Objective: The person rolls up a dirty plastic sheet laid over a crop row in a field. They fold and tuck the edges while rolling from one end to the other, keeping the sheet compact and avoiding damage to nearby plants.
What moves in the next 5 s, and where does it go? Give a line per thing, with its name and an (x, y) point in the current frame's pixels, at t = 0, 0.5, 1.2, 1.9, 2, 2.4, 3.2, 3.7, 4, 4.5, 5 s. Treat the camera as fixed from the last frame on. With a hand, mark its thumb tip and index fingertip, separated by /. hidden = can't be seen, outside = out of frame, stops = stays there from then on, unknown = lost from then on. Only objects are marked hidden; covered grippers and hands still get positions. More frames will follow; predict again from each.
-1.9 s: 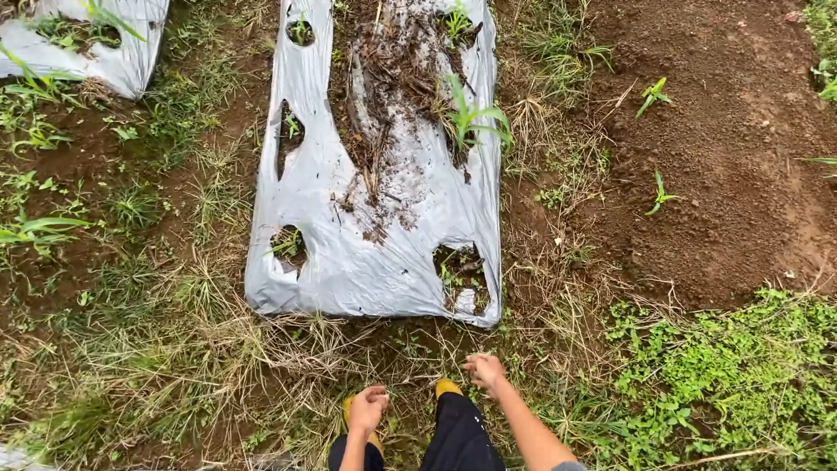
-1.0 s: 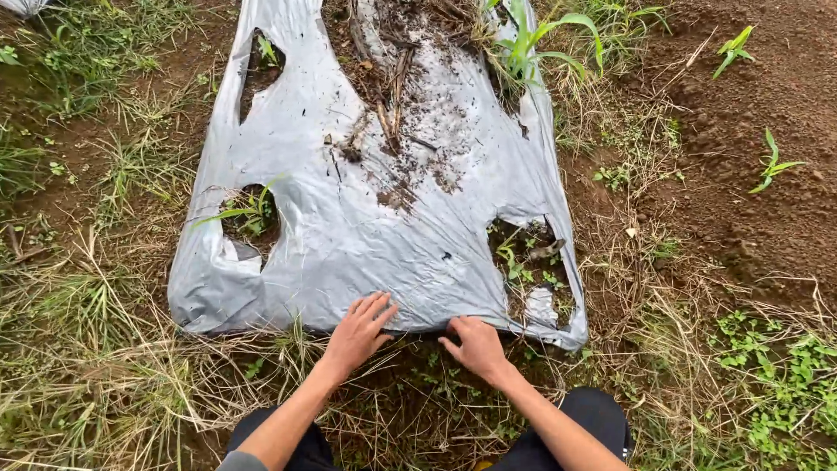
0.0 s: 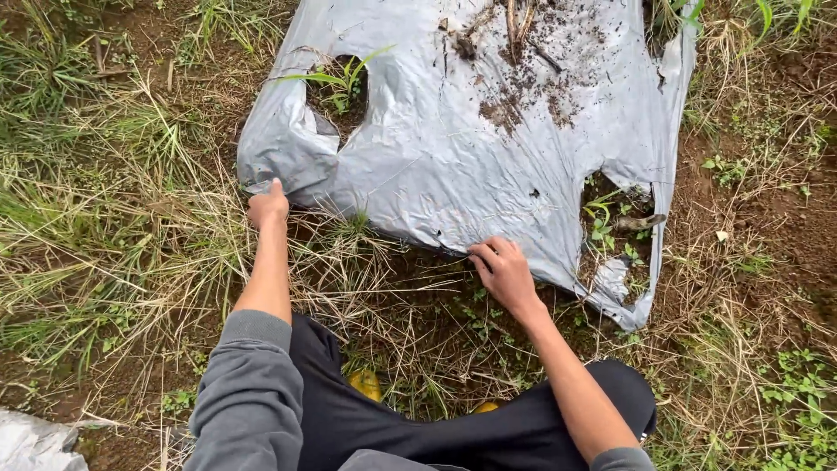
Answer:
dirty silver plastic mulch sheet: (464, 150) (467, 137) (524, 163) (530, 170) (520, 169) (505, 161) (521, 175) (518, 169) (453, 156) (425, 153) (441, 138)
left hand: (273, 182)/(266, 202) (359, 156)/(340, 137) (630, 337)/(652, 334) (634, 334)/(643, 330) (627, 334)/(642, 327) (627, 336)/(640, 327) (689, 328)/(682, 325) (691, 216)/(688, 210) (555, 115)/(547, 118) (320, 164)/(320, 158) (240, 182)/(245, 189)
right hand: (473, 257)/(469, 253) (654, 286)/(654, 279) (650, 322)/(651, 321) (654, 325)/(645, 324) (650, 321)/(643, 324) (650, 322)/(652, 321) (708, 317)/(712, 312) (728, 184)/(725, 173) (600, 91)/(595, 83) (498, 176)/(502, 165) (310, 233)/(309, 221)

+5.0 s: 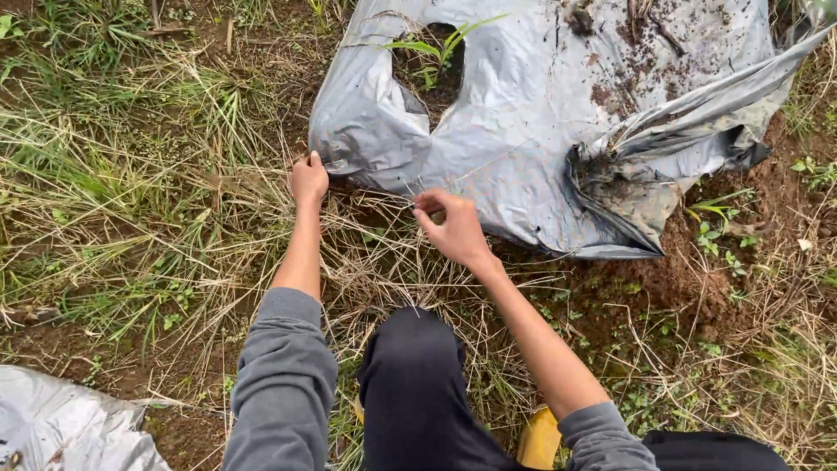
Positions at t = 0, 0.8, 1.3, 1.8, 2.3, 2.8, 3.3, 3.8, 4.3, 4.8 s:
dirty silver plastic mulch sheet: (536, 118) (531, 115) (556, 104) (708, 92) (701, 71) (689, 96) (695, 95) (700, 53) (688, 55) outside
left hand: (318, 154)/(318, 162) (309, 181)/(315, 174) (313, 103)/(320, 89) (679, 40)/(691, 31) (806, 70)/(803, 73) (619, 194)/(661, 140) (597, 213)/(612, 199) (632, 98)/(622, 89) (630, 127)/(657, 92) (645, 93)/(659, 66)
right hand: (416, 215)/(415, 202) (439, 212)/(436, 201) (450, 210)/(447, 200) (588, 174)/(624, 132) (710, 107)/(706, 111) (707, 181)/(756, 147) (664, 198)/(701, 130) (674, 143)/(676, 130) (666, 107)/(726, 77) (657, 121)/(654, 89)

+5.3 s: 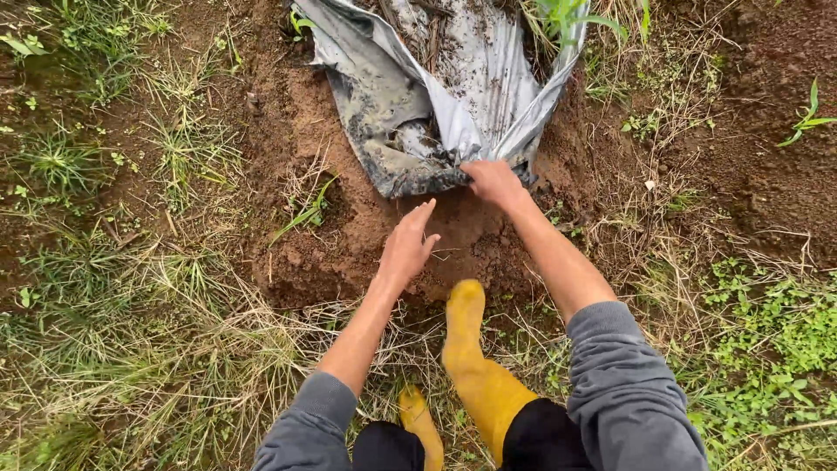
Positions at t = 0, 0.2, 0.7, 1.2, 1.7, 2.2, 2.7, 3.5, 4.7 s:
dirty silver plastic mulch sheet: (445, 98) (440, 60) (449, 8) outside outside outside outside outside outside
left hand: (437, 239)/(434, 202) (448, 195)/(448, 151) (451, 130)/(455, 82) (433, 99)/(430, 106) (425, 31)/(444, 14) (406, 96)/(426, 83) (435, 7)/outside (439, 52)/(455, 2) (431, 25)/outside
right hand: (475, 187)/(464, 172) (466, 160)/(458, 153) (450, 66)/(461, 87) (461, 57)/(459, 17) (458, 60)/(463, 52) (457, 64)/(454, 20) (457, 21)/(461, 4) (588, 56)/(589, 64) outside

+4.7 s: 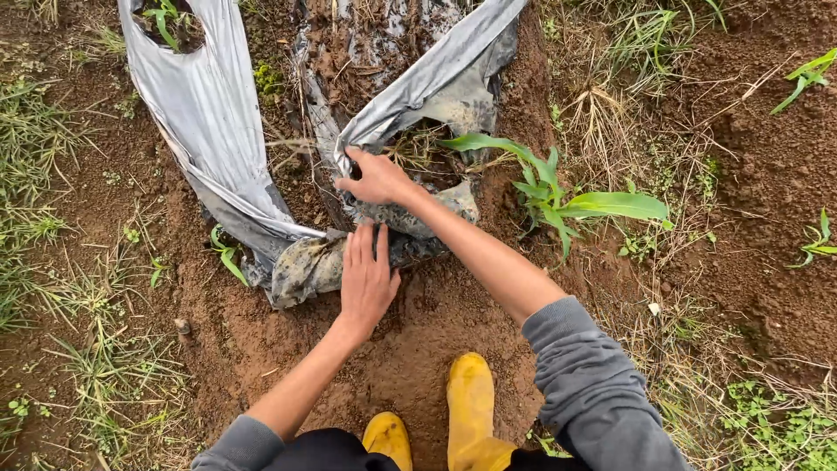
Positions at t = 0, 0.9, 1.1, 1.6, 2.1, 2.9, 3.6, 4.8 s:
dirty silver plastic mulch sheet: (347, 170) (355, 176) (353, 173) (364, 119) (375, 68) (361, 80) (318, 66) (365, 20)
left hand: (396, 272)/(385, 230) (399, 274)/(415, 229) (402, 269)/(411, 211) (374, 202)/(356, 151) (332, 207)/(284, 182) (225, 183)/(204, 202) (95, 110)/(117, 113) (425, 88)/(406, 87)
right hand: (336, 182)/(342, 151) (611, 140)/(658, 112) (576, 134)/(606, 95) (475, 157)/(465, 146) (419, 212)/(396, 158) (420, 187)/(419, 176) (423, 190)/(423, 176) (427, 154)/(436, 141)

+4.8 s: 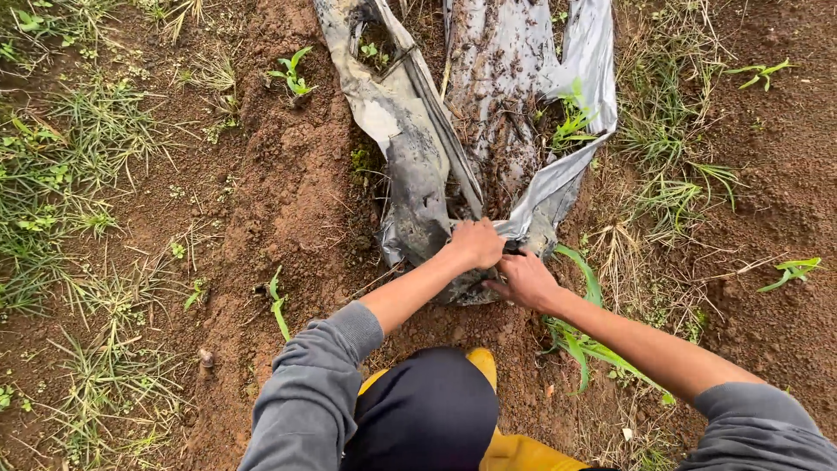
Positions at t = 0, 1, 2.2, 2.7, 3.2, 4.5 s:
dirty silver plastic mulch sheet: (471, 164) (474, 180) (484, 177) (487, 155) (500, 142) (497, 96)
left hand: (507, 236)/(486, 221) (454, 301)/(460, 259) (458, 257)/(461, 230) (469, 190)/(458, 162) (452, 227)/(479, 180) (436, 187)/(470, 136)
right hand: (490, 283)/(499, 273) (397, 258)/(383, 239) (496, 259)/(504, 225) (471, 246)/(470, 206) (487, 197)/(485, 157) (525, 175)/(504, 157)

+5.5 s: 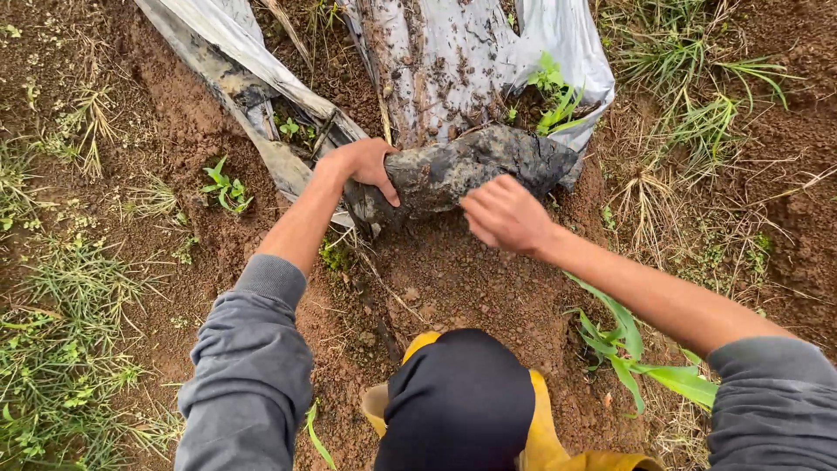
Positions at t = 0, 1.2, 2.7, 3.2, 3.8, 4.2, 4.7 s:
dirty silver plastic mulch sheet: (425, 124) (410, 127) (431, 108) (436, 99) (384, 103) (400, 104) (401, 109)
left hand: (399, 200)/(393, 152) (399, 198)/(377, 163) (406, 197)/(393, 163) (406, 198)/(392, 163) (408, 200)/(352, 152) (446, 236)/(460, 184) (414, 209)/(442, 170)
right hand: (468, 217)/(464, 205) (460, 244)/(468, 248) (567, 117)/(590, 116) (622, 88)/(620, 82) (388, 62)/(387, 64) (404, 128)/(405, 93) (544, 138)/(528, 157)

